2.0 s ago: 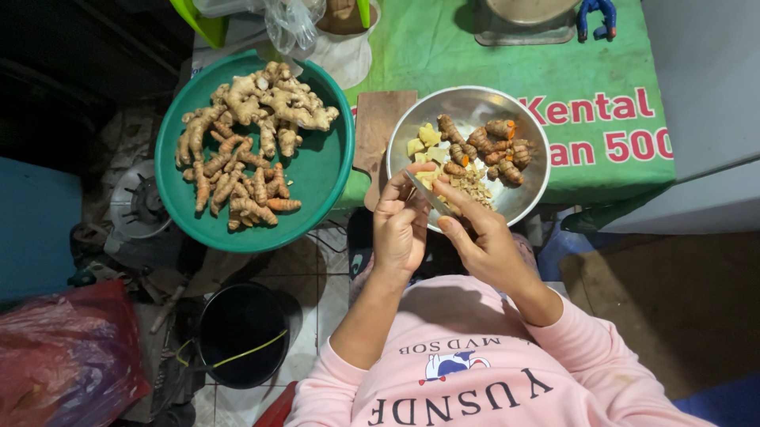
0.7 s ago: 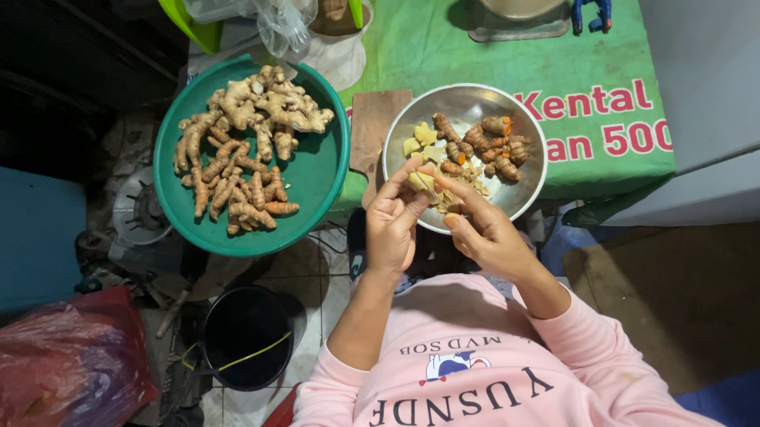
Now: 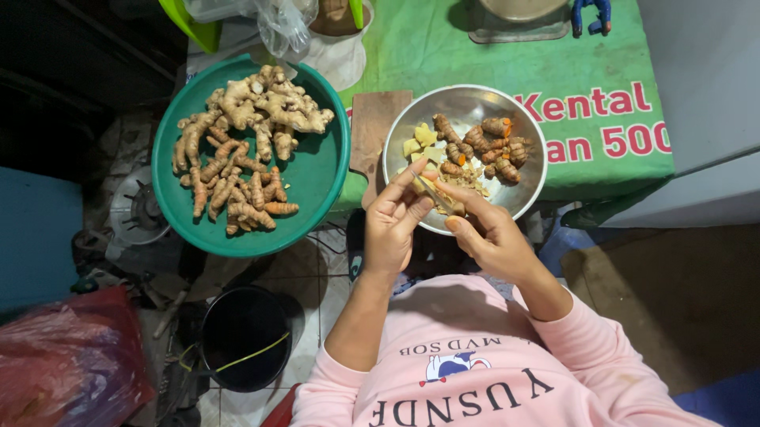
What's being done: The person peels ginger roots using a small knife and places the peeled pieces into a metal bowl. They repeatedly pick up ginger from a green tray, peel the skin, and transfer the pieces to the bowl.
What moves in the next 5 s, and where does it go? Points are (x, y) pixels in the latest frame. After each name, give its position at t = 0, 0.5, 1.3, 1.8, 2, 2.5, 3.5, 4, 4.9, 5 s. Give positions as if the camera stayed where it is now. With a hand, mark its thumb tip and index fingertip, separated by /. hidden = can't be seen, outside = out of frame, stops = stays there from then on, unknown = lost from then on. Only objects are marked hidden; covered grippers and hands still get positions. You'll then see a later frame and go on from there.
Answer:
small knife: (438, 198) (453, 197) (437, 195) (430, 197) (430, 197) (431, 197) (444, 197) (443, 185) (454, 161) (452, 167)
small partly peeled ginger piece: (424, 183) (430, 187) (426, 179) (426, 181) (426, 180) (426, 180) (429, 179) (426, 171) (425, 147) (424, 151)
left hand: (431, 203)/(422, 161) (430, 198)/(426, 169) (423, 195)/(424, 170) (423, 203)/(423, 172) (425, 200)/(421, 173) (424, 198)/(420, 173) (424, 191)/(421, 171) (422, 178)/(424, 168) (422, 149)/(422, 135) (424, 153)/(422, 135)
right hand: (451, 224)/(441, 184) (463, 200)/(448, 178) (448, 218)/(445, 177) (443, 223)/(439, 187) (440, 220)/(436, 189) (442, 221)/(439, 191) (443, 209)/(436, 181) (446, 186)/(439, 175) (457, 166)/(445, 158) (454, 174)/(448, 153)

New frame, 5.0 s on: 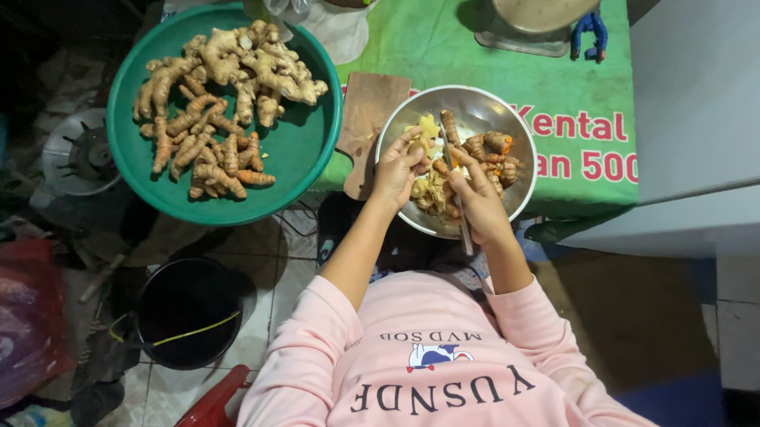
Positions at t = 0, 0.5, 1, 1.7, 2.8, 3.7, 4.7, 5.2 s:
small partly peeled ginger piece: (420, 148) (426, 152) (430, 155) (438, 158) (432, 151) (438, 151) stops
left hand: (421, 150)/(422, 132) (423, 160)/(427, 138) (427, 160)/(432, 144) (435, 160)/(439, 147) (433, 167)/(435, 143) (431, 162)/(438, 139) stops
right hand: (454, 176)/(450, 155) (441, 181)/(441, 153) (441, 177)/(444, 146) (453, 169)/(455, 149) (446, 185)/(443, 156) (454, 185)/(452, 153) (459, 176)/(452, 151) (462, 174)/(461, 167)

